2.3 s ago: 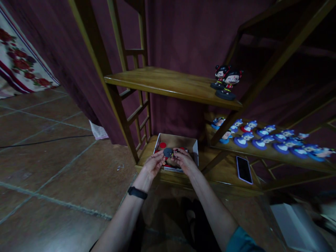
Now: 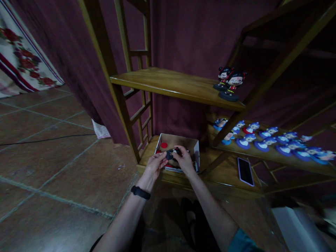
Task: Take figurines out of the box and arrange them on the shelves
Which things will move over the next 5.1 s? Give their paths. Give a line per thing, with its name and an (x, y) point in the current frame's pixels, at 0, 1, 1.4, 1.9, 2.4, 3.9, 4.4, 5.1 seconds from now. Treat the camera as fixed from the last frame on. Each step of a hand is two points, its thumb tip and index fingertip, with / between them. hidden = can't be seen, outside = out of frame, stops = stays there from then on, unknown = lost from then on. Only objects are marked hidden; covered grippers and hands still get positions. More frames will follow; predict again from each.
black-haired doll figurine on a dark round base: (173, 153) (172, 153) (171, 154) (170, 154) (171, 153) (167, 152) (170, 153) (167, 151)

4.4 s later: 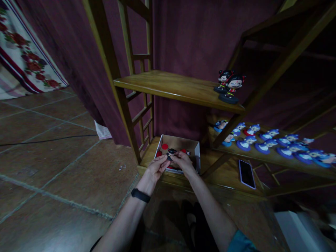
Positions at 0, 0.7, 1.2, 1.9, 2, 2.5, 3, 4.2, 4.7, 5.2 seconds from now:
left hand: (167, 158)/(166, 155) (166, 157)/(165, 153) (168, 158)/(168, 152) (169, 157)/(167, 152) (168, 157)/(167, 151) (167, 156)/(168, 150) (170, 157)/(169, 150) (170, 155)/(169, 149) (167, 156)/(166, 154) (166, 155)/(166, 154)
right hand: (171, 156)/(172, 155) (170, 158)/(169, 152) (173, 156)/(171, 151) (173, 156)/(172, 151) (173, 156)/(172, 151) (173, 155)/(174, 151) (176, 152)/(175, 151) (176, 154)/(176, 151) (175, 154)/(173, 153) (174, 155)/(173, 154)

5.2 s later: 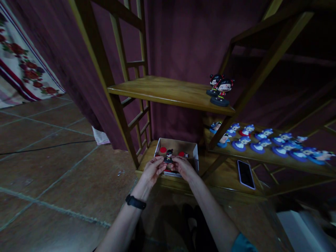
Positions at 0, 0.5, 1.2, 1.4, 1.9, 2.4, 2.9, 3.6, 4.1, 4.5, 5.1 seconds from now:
black-haired doll figurine on a dark round base: (169, 156) (168, 155) (168, 156) (170, 155) (168, 154) (167, 153) (166, 154) (172, 159) (189, 192) (196, 209) (206, 226)
left hand: (164, 159)/(164, 158) (164, 160)/(165, 158) (163, 158)/(164, 157) (166, 160)/(167, 155) (166, 160)/(167, 154) (165, 159)/(167, 154) (166, 160)/(166, 154) (173, 170)/(166, 159) (191, 213)/(182, 192) (203, 238)/(185, 209) outside/(201, 227)
right hand: (172, 159)/(171, 158) (172, 158)/(170, 157) (171, 158)/(171, 157) (172, 158)/(171, 156) (172, 159)/(171, 156) (170, 160)/(169, 156) (170, 160)/(169, 155) (178, 171)/(174, 161) (205, 216)/(194, 193) (220, 233)/(205, 208) (232, 251)/(217, 228)

